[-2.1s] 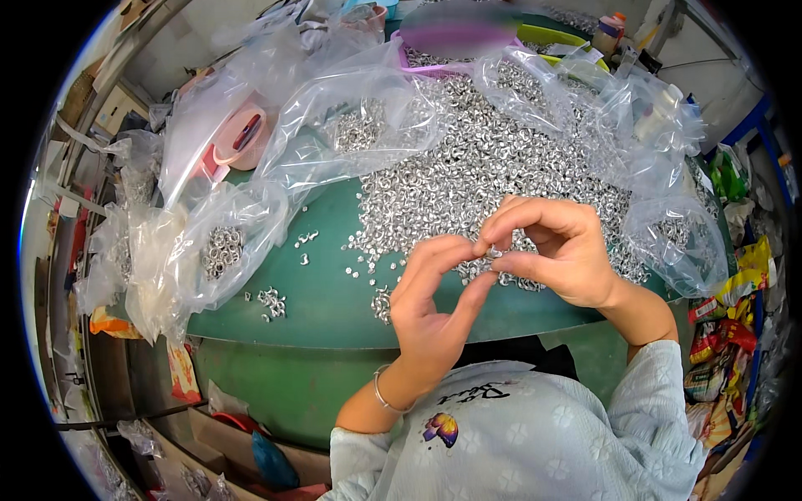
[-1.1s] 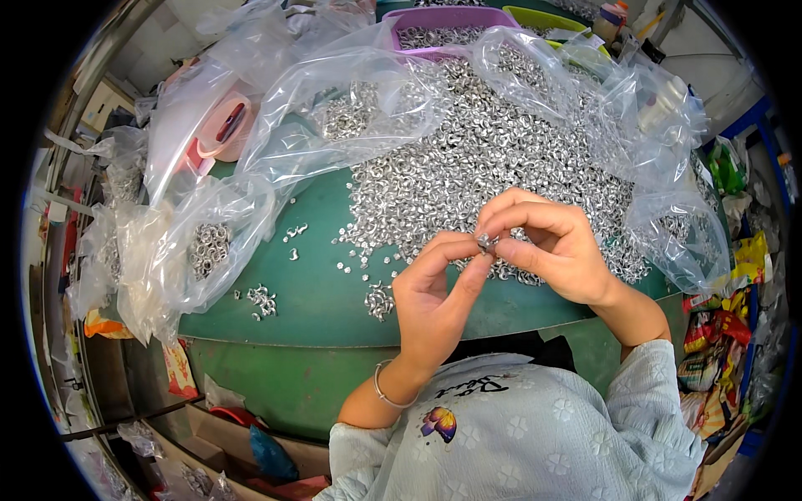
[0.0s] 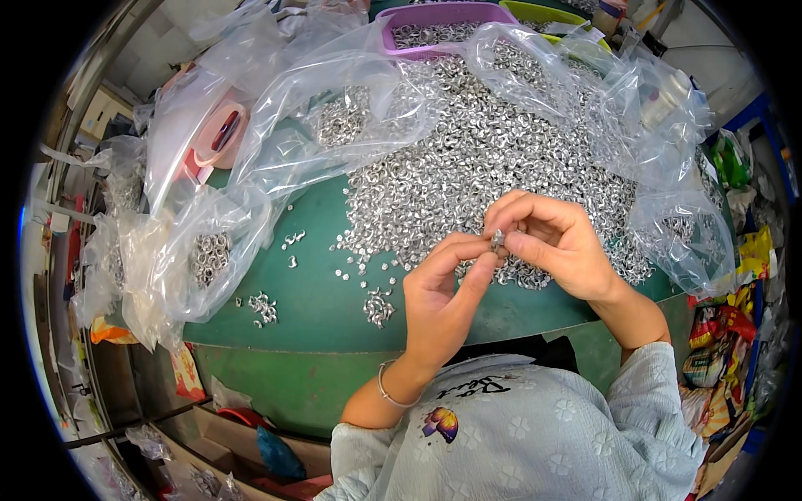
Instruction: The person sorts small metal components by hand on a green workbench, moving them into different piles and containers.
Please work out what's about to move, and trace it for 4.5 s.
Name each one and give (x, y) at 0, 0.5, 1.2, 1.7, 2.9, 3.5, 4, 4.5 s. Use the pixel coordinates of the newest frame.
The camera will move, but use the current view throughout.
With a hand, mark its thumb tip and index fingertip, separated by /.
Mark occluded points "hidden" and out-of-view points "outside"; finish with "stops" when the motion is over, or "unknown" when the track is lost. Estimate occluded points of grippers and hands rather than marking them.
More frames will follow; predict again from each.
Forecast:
small silver metal component: (497, 240) (496, 235) (488, 229) (488, 232) (482, 215) (607, 85) (638, 103) (647, 110)
left hand: (491, 262)/(499, 251) (488, 254)/(498, 247) (484, 249)/(487, 236) (483, 248)/(494, 241) (475, 224)/(485, 219) (464, 253)/(471, 237) (471, 251)/(479, 237) (477, 255)/(484, 242)
right hand: (507, 243)/(490, 231) (506, 236)/(486, 229) (497, 228)/(481, 215) (495, 234)/(480, 225) (489, 226)/(481, 212) (606, 92)/(600, 83) (642, 115)/(633, 100) (652, 119)/(646, 111)

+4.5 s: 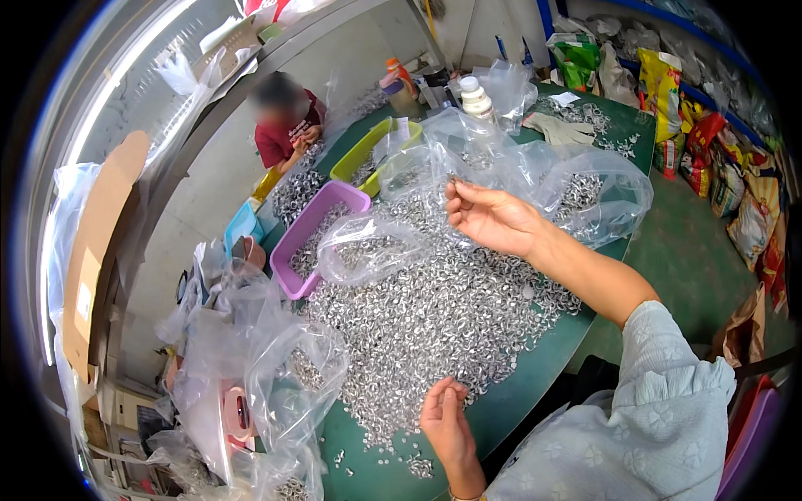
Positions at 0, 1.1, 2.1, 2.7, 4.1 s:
small silver metal component: (451, 180) (535, 103) hidden hidden hidden
left hand: (448, 390)/(447, 378) (453, 382)/(453, 370) (472, 362)/(471, 353) (486, 382)/(484, 371) (402, 461)/(385, 444)
right hand: (461, 182)/(452, 181) (538, 106)/(531, 109) (613, 133)/(614, 134) (607, 179)/(590, 166) (410, 414)/(389, 414)

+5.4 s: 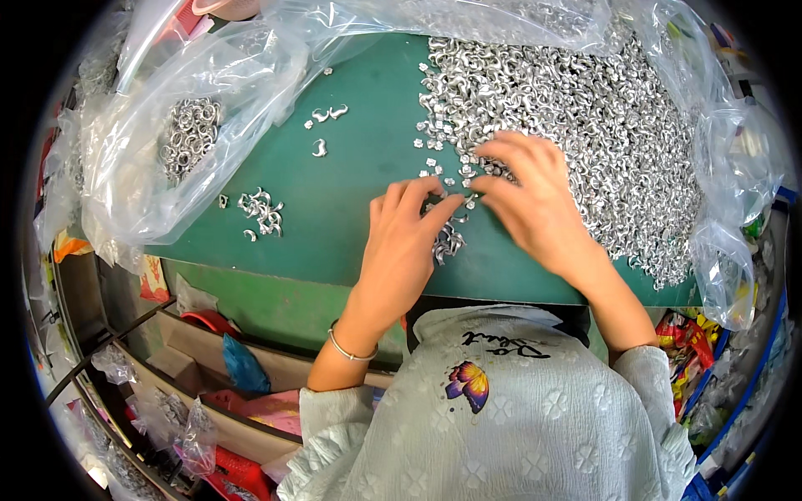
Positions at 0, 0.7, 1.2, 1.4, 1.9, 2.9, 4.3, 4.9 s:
silver ring-shaped metal piece: hidden hidden hidden hidden hidden (420, 142) (411, 143) (675, 200)
left hand: (424, 223)/(450, 198) (406, 228)/(425, 206) (403, 225)/(406, 199) (393, 225)/(393, 193) (396, 211)/(392, 190) (384, 210)/(367, 173) (403, 191)/(401, 173) (355, 177)/(342, 152)
right hand: (494, 201)/(491, 189) (484, 221)/(483, 206) (435, 209)/(437, 200) (438, 197)/(439, 187) (426, 184)/(420, 176) (423, 153)/(416, 138) (425, 133)/(410, 127) (374, 145)/(378, 128)

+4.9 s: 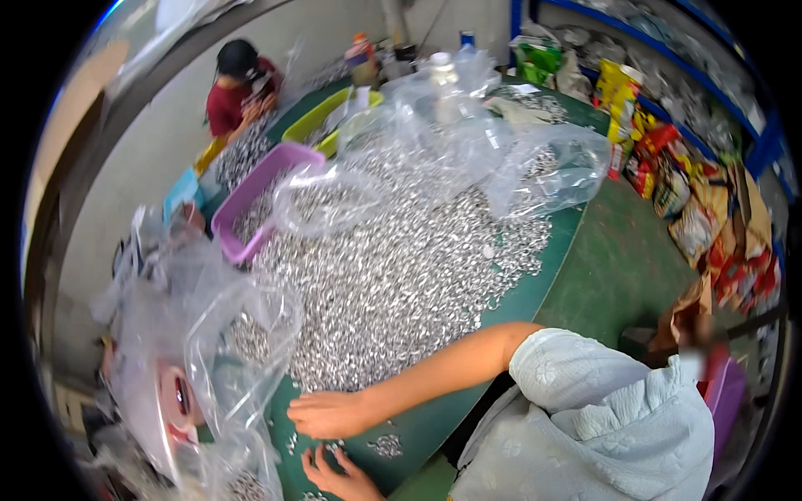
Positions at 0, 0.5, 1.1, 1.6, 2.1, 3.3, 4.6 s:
silver ring-shaped metal piece: (414, 291) (522, 117) (587, 154) (573, 151) (596, 130) hidden hidden
left hand: (334, 449)/(316, 445) (322, 454)/(293, 456) (325, 464)/(294, 471) (307, 477)/(291, 485) (316, 465)/(306, 470) (361, 458)/(337, 450) (402, 449)/(388, 426)
right hand: (321, 432)/(313, 424) (525, 130)/(520, 117) (587, 155)/(589, 154) (574, 153)/(574, 151) (600, 143)/(597, 135) (317, 414)/(315, 412) (410, 405)/(390, 404)

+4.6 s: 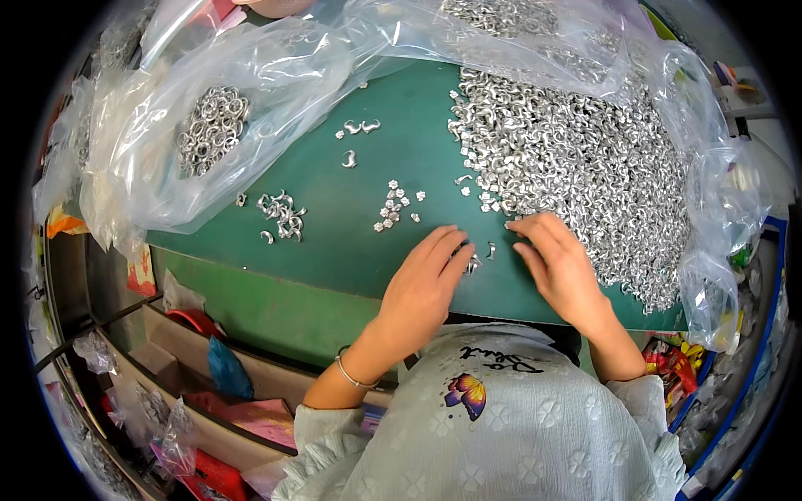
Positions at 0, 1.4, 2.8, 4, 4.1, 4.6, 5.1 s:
left hand: (439, 273)/(469, 242) (447, 243)/(460, 227) (471, 245)/(480, 219) (465, 208)/(470, 194) (473, 208)/(481, 193) (449, 220)/(456, 191) (451, 211)/(458, 185)
right hand: (510, 255)/(503, 232) (497, 255)/(497, 238) (580, 219)/(587, 201) (559, 206)/(570, 174) (572, 201)/(589, 168) (548, 213)/(554, 184) (534, 226)/(530, 203)

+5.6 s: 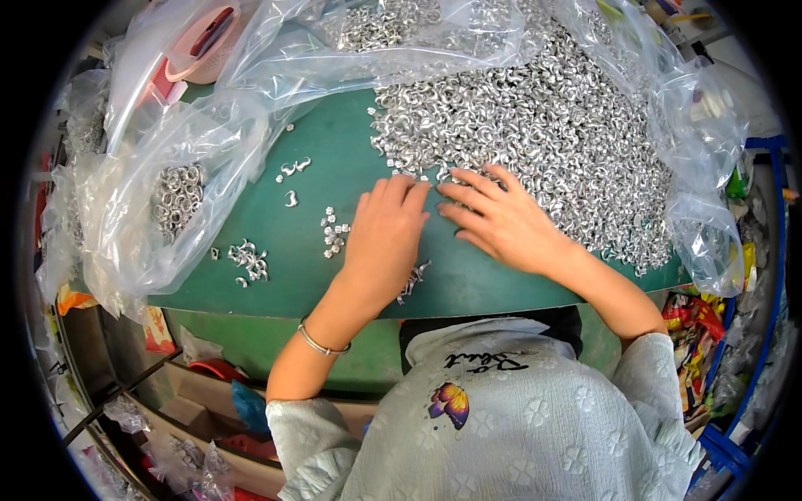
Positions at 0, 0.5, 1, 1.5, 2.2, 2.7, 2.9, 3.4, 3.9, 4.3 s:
pair of curved silver metal pieces: (296, 167) (296, 167) (296, 167) (296, 167) (292, 170) (314, 160) (324, 156) (348, 146) (348, 146) hidden
left hand: (421, 217)/(428, 185) (415, 223)/(421, 192) (376, 284)/(370, 262) (305, 285)/(276, 266) (277, 244)/(258, 231) (272, 259)/(261, 243) (281, 253)/(267, 233) (359, 244)/(338, 205) (360, 244)/(355, 235) (362, 242)/(351, 211)
right hand: (463, 230)/(448, 210) (453, 191)/(457, 181) (461, 180)/(463, 177) (283, 247)/(286, 237) (305, 186)/(295, 177) (348, 179)/(344, 169) (339, 151)/(332, 137) (381, 221)/(367, 201) (331, 202)/(310, 193) (337, 183)/(310, 164)

